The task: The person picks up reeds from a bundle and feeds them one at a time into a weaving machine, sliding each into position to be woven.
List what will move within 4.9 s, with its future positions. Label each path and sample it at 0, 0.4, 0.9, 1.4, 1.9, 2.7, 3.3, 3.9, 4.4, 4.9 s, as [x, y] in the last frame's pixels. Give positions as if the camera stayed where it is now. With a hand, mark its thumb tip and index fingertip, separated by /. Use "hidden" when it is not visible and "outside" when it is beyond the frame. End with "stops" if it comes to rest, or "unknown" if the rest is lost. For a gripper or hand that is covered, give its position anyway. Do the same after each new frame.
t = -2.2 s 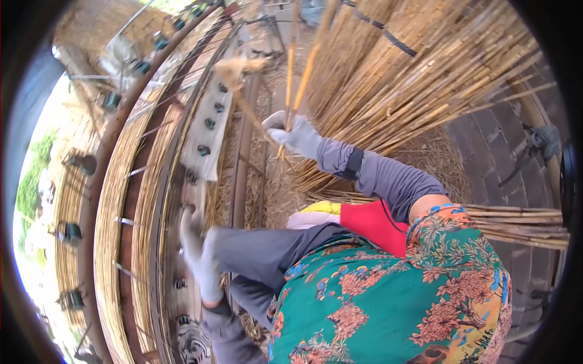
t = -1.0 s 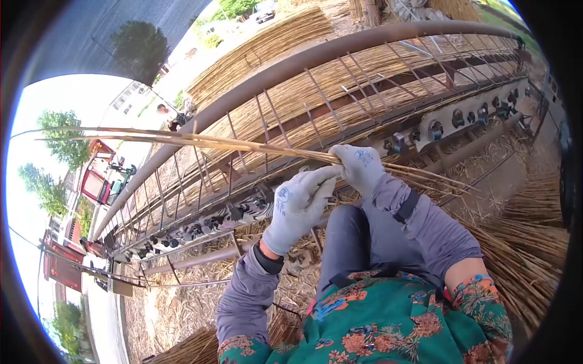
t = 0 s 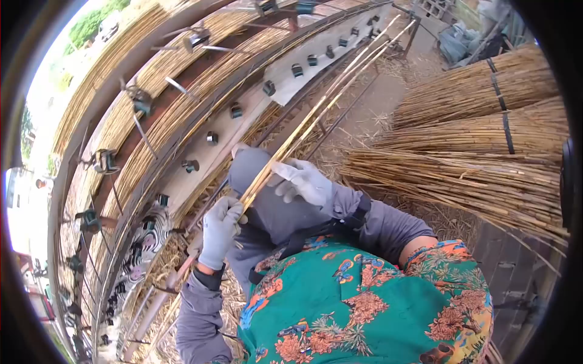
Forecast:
small bunch of reeds: [291, 146] [358, 85] [372, 46] [343, 6] outside [177, 95] [93, 172] [111, 150] [139, 131] hidden
left hand: [239, 205]/[242, 209] [238, 187]/[244, 184] [225, 237]/[228, 235] [262, 95]/[265, 100] [255, 57]/[257, 61] [171, 184]/[168, 178] [128, 226]/[121, 218] [96, 238]/[93, 227] [90, 221]/[87, 213] [173, 170]/[173, 155]
right hand: [277, 167]/[272, 173] [289, 129]/[279, 130] [346, 56]/[337, 57] [313, 27]/[311, 35] [289, 20]/[282, 28] [316, 33]/[294, 33] [154, 106]/[149, 122] [136, 112]/[134, 119] [231, 112]/[226, 124] [472, 203]/[468, 214]

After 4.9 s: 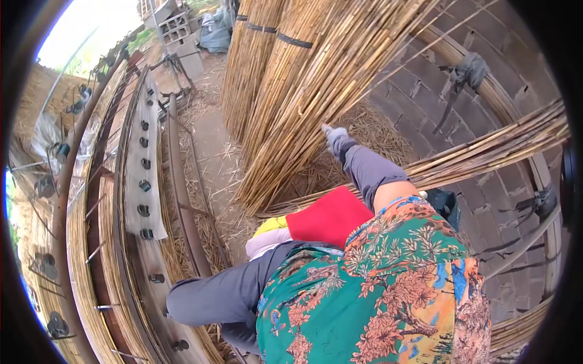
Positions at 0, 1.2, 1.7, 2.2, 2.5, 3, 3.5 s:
small bunch of reeds: hidden [69, 212] [127, 322] [201, 357] outside outside outside
left hand: [154, 359]/[145, 352] [137, 243]/[137, 243] [162, 337]/[155, 339] outside outside outside outside

